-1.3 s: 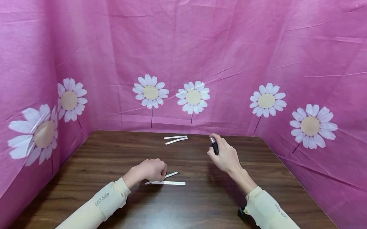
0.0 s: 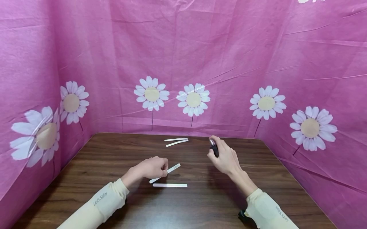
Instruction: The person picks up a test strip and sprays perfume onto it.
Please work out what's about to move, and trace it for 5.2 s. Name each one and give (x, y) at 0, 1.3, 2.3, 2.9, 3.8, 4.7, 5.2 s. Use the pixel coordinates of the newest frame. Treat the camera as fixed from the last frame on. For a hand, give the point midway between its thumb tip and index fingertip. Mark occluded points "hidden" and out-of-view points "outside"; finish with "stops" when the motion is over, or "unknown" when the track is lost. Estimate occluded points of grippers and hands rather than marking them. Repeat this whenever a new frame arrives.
black perfume bottle: (215, 150) (212, 152) (205, 155) (203, 158) stops
white paper test strip: (166, 173) (176, 158) (179, 158) stops
left hand: (168, 175) (175, 161) (178, 163) stops
right hand: (214, 145) (211, 148) (204, 151) (202, 155) stops

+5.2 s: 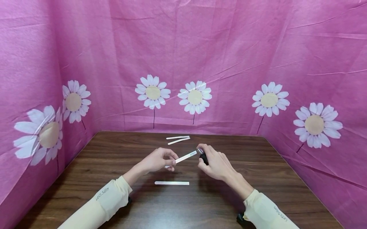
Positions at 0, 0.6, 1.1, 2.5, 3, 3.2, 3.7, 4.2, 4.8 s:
white paper test strip: (182, 158) (182, 159) (182, 160) (182, 160) (181, 161) (181, 160) (181, 159) (183, 151) (183, 141)
left hand: (179, 164) (179, 164) (179, 165) (179, 165) (179, 165) (179, 165) (178, 164) (180, 155) (180, 143)

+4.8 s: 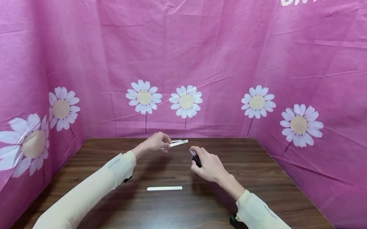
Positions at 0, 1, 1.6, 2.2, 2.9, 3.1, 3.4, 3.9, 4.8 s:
left hand: (172, 147) (171, 146) (173, 146) (176, 147) (174, 179) (169, 184) (161, 191) (158, 191) (158, 195)

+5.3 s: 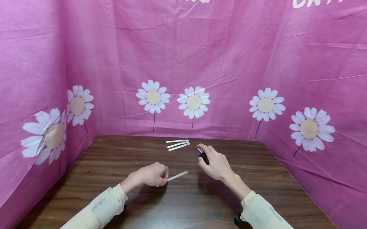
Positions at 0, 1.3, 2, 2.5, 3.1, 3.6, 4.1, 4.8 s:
white paper test strip: (173, 178) (172, 155) (178, 152) (178, 153) (178, 153) (178, 153) (178, 153) (180, 149)
left hand: (167, 184) (169, 156) (176, 153) (175, 153) (175, 153) (174, 153) (175, 153) (176, 150)

